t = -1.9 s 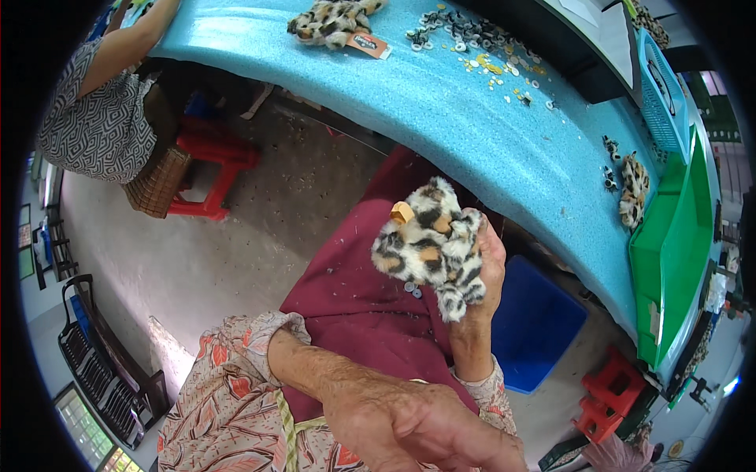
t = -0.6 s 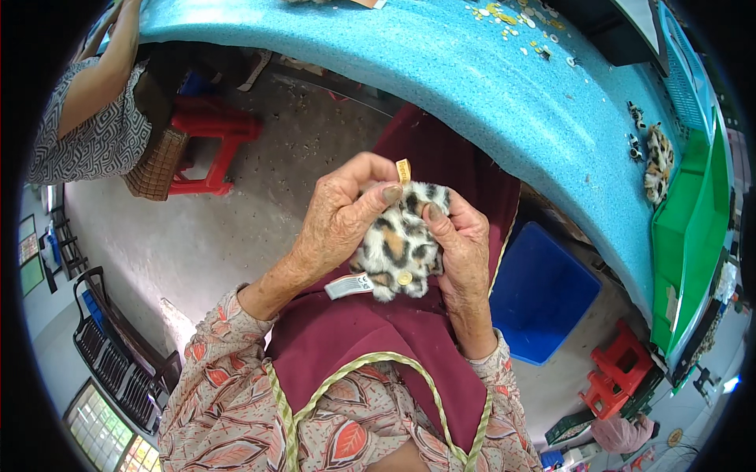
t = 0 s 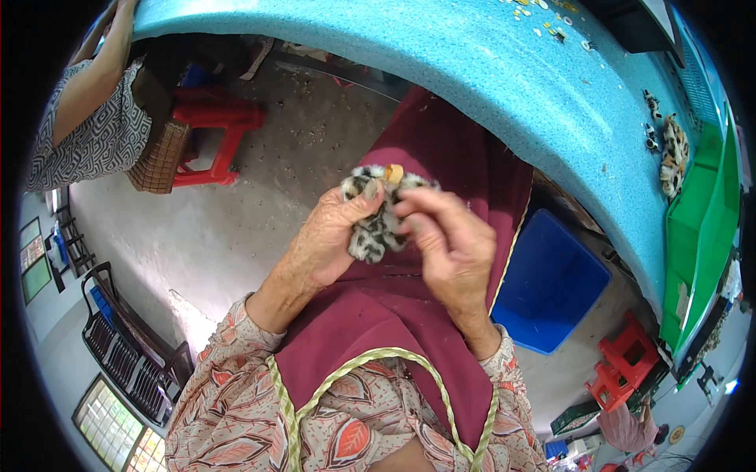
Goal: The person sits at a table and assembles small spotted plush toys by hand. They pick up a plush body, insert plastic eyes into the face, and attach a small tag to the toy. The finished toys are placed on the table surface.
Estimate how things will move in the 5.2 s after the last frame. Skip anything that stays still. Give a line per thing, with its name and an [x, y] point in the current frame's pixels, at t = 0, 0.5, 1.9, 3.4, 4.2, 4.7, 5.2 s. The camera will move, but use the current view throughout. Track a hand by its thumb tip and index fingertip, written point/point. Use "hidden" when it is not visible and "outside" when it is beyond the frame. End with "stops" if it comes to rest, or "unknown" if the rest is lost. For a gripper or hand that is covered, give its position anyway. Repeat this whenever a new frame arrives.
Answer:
spotted plush toy: [380, 212] [399, 242] [393, 232] [398, 235] [408, 265] [418, 280] [403, 298]
black and yellow plastic eye: hidden hidden [646, 145] [421, 233] hidden hidden hidden
left hand: [377, 188]/[401, 181] [384, 203]/[407, 204] [382, 205]/[396, 195] [401, 209]/[410, 207] [411, 267]/[419, 241] [414, 280]/[424, 263] [385, 284]/[395, 275]
right hand: [411, 216]/[414, 188] [430, 199]/[423, 204] [647, 152]/[655, 139] [426, 240]/[424, 217] [423, 257]/[427, 247] [448, 243]/[438, 230] [415, 282]/[415, 277]

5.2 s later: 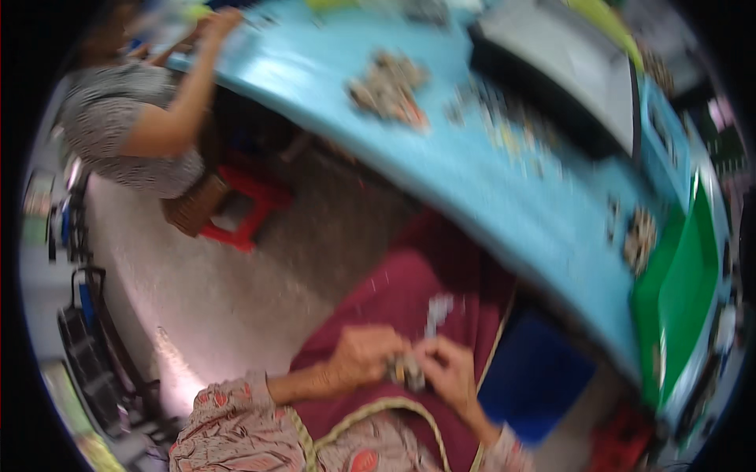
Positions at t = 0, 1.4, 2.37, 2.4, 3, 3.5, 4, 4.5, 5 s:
left hand: [391, 357]/[401, 349] [383, 373]/[396, 366] [388, 365]/[398, 344] [388, 363]/[397, 343] [394, 374]/[396, 348] [386, 371]/[396, 349] [401, 356]/[404, 342] [398, 365]/[407, 349] [395, 361]/[403, 342]
right hand: [416, 358]/[416, 354] [406, 361]/[404, 340] [407, 360]/[417, 339] [406, 363]/[418, 342] [398, 365]/[410, 356] [388, 373]/[405, 362] [422, 348]/[416, 337] [420, 332]/[423, 321] [416, 336]/[420, 325]

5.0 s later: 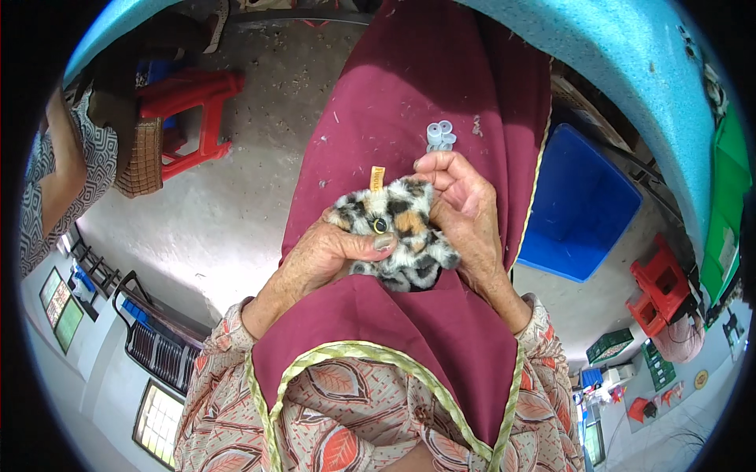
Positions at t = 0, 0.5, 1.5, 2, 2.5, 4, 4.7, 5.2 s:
spotted plush toy: [392, 232] [374, 221] [375, 216] [378, 214] [381, 217] [395, 255] [367, 284] [361, 273]
black and yellow plastic eye: [379, 225] [358, 218] [365, 206] [375, 213] [384, 219] hidden hidden hidden
black and yellow plastic eye: hidden hidden [488, 200] [408, 228] [400, 220] hidden hidden hidden
left hand: [387, 245]/[397, 204] [372, 232]/[380, 197] [381, 218]/[387, 187] [390, 228]/[388, 204] [400, 231]/[395, 204] [378, 261]/[400, 224] [392, 290]/[379, 259] [382, 269]/[372, 244]
right hand: [414, 192]/[415, 173] [638, 117]/[644, 109] [499, 199]/[493, 176] [419, 227]/[421, 204] [415, 223]/[420, 214] [413, 227]/[412, 208] [404, 278]/[419, 280] [394, 277]/[415, 261]

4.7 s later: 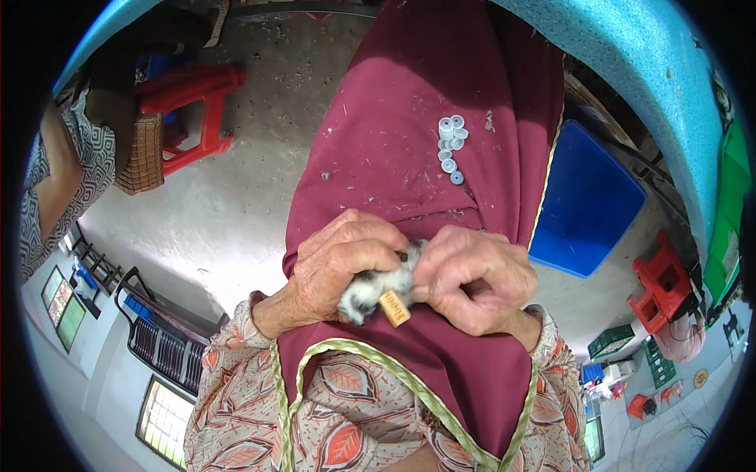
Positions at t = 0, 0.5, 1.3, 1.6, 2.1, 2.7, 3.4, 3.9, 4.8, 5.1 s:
spotted plush toy: [383, 283] [376, 272] [390, 281] [384, 281] [393, 293] [384, 288] [389, 246] [381, 231] [379, 212] [381, 211]
translucent plastic washer: [461, 133] [461, 133] [461, 136] [470, 145] [414, 223] [407, 242] hidden hidden hidden hidden
left hand: [407, 288]/[396, 258] [398, 267]/[388, 241] [399, 301]/[407, 256] [388, 311]/[399, 256] [394, 296]/[404, 272] [391, 292]/[394, 260] [406, 241]/[394, 199] [383, 222]/[380, 198] [381, 209]/[385, 182] [389, 207]/[389, 179]
right hand: [421, 277]/[438, 280] [410, 275]/[431, 259] [471, 141]/[470, 127] [477, 146]/[469, 133] [412, 215]/[402, 219] [410, 243]/[396, 236] [404, 220]/[395, 217] [398, 244]/[420, 220] [403, 211]/[410, 199] [411, 202]/[413, 188]

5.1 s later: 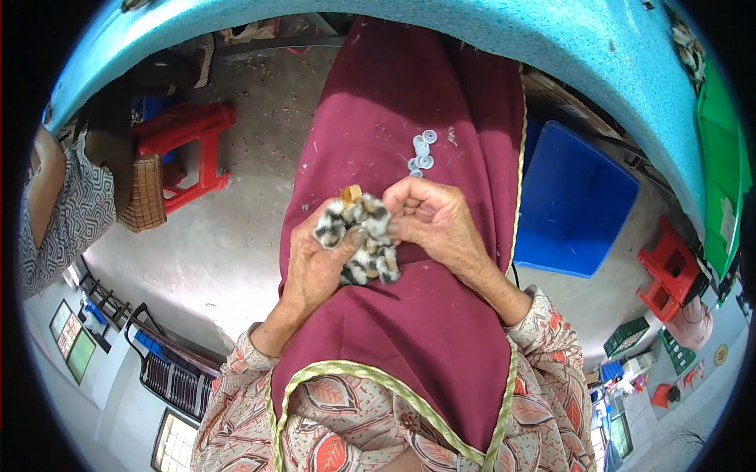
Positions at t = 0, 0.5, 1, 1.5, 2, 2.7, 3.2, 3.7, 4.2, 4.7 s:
spotted plush toy: [359, 236] [362, 246] [360, 254] [383, 254] [383, 275] [390, 262] [389, 260] [379, 256] [377, 245] [377, 247]
black and yellow plastic eye: hidden hidden hidden [382, 244] [382, 270] [415, 255] [410, 248] [389, 247] [385, 239] [385, 239]
black and yellow plastic eye: hidden hidden hidden [404, 244] [405, 269] [427, 264] [426, 261] [408, 259] [401, 251] [401, 250]
black plastic eye: hidden hidden hidden hidden hidden hidden hidden [641, 6] [641, 6] [664, 41]
left hand: [366, 231]/[365, 205] [360, 238]/[369, 210] [350, 256]/[375, 215] [359, 235]/[383, 243] [372, 292]/[391, 249] [360, 239]/[392, 243] [360, 234]/[393, 239] [353, 237]/[375, 230] [351, 229]/[371, 219] [353, 232]/[373, 220]
right hand: [387, 224]/[387, 212] [393, 229]/[390, 215] [406, 221]/[409, 218] [400, 221]/[386, 208] [404, 240]/[396, 229] [397, 218]/[389, 216] [390, 211]/[385, 218] [403, 219]/[399, 208] unknown

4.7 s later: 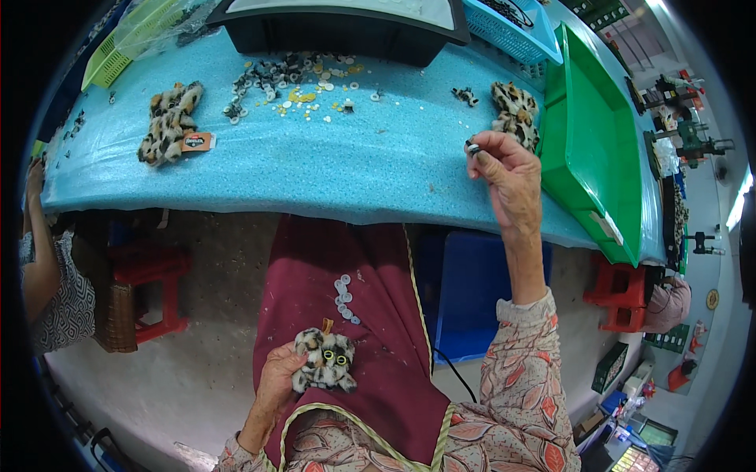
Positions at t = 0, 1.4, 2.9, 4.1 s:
spotted plush toy: [324, 360] [316, 354] [323, 387] [337, 389]
black plastic eye: [472, 149] [327, 351] hidden hidden
translucent plastic washer: hidden [329, 311] [329, 311] [347, 307]
left hand: [305, 351]/[317, 342] [305, 338]/[316, 336] [305, 383]/[308, 376] [326, 391]/[325, 379]
right hand: [476, 153]/[473, 141] [332, 352]/[325, 343] [347, 391]/[342, 384] [355, 307]/[352, 298]

